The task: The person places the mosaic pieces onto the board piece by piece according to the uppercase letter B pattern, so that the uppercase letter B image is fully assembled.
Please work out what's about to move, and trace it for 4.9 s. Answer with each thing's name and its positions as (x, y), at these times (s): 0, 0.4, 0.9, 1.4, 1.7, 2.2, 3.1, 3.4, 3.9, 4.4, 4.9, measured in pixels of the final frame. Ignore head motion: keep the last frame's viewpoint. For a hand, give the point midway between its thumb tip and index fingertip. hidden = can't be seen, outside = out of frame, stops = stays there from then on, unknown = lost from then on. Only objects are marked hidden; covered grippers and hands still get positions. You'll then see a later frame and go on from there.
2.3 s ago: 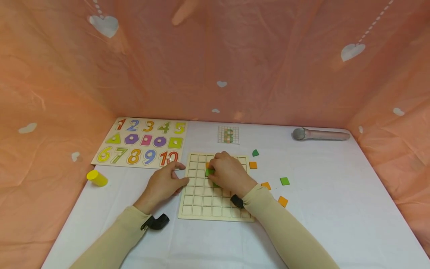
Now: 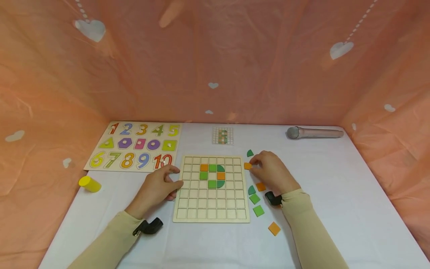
orange square tile: (248, 166) (249, 164) (232, 169) (206, 182) stops
light green square tile: (279, 180) (279, 180) (279, 180) (279, 180) (279, 180) (279, 180) (279, 180) (279, 180) (279, 180) (279, 181) (255, 176)
right hand: (249, 167) (251, 165) (233, 170) (206, 183) (204, 185) (204, 185) (210, 180) (235, 173) (273, 178) (280, 182) (255, 177)

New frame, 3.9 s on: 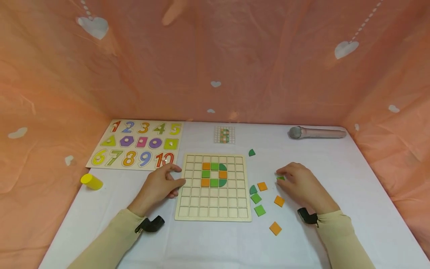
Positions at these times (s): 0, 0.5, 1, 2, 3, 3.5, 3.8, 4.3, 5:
light green square tile: (280, 178) (281, 180) (257, 175) (206, 191) stops
orange square tile: (262, 187) (262, 187) (262, 187) (262, 187) (262, 187) (262, 187) (262, 187) (263, 187) (251, 181)
right hand: (275, 177) (282, 182) (256, 177) (206, 192) (207, 192) (236, 180) (256, 180) (263, 188) (251, 183)

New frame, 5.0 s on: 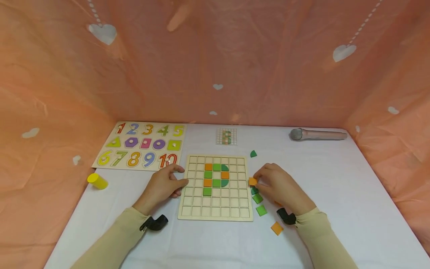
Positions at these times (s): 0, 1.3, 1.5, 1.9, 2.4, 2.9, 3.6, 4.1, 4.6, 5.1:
orange square tile: (253, 182) (216, 191) stops
dark green quarter-circle tile: (253, 154) (253, 154) (253, 154) (253, 154) (253, 154) (253, 154) (256, 156) (256, 157) (255, 162) (233, 184)
right hand: (253, 183) (217, 192) (218, 192) (217, 193) (222, 187) (251, 162) (257, 158) (254, 158) (253, 165) (231, 187)

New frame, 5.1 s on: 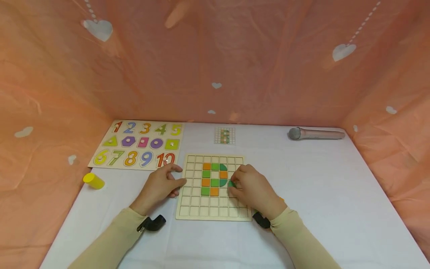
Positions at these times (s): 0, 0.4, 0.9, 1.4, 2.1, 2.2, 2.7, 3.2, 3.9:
dark green quarter-circle tile: (232, 184) (225, 190) (223, 192) stops
orange square tile: (279, 201) (279, 201) (279, 201) (279, 201) (279, 201) (279, 201) (279, 200) (267, 194) (209, 196)
right hand: (230, 186) (222, 193) (222, 193) (223, 194) (262, 195) (267, 198) (278, 203) (266, 196) (207, 198)

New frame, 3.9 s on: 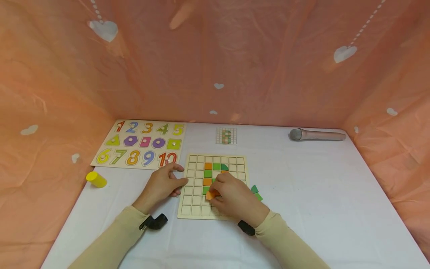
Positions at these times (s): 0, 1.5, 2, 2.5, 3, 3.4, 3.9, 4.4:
light green square tile: (260, 210) (260, 210) (260, 210) (260, 210) (260, 211) (249, 205) (217, 204) (206, 210)
right hand: (209, 198) (208, 199) (247, 197) (261, 209) (261, 212) (249, 208) (219, 206) (208, 210)

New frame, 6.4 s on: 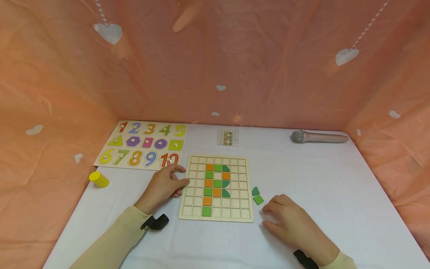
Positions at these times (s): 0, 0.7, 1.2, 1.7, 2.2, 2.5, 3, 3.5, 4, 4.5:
orange square tile: hidden (279, 226) (265, 218) (257, 215) (258, 214) (259, 210) (227, 204) (216, 210) stops
right hand: (261, 219) (275, 230) (263, 221) (256, 213) (260, 215) (260, 213) (228, 207) (218, 211) (217, 212) (228, 205)

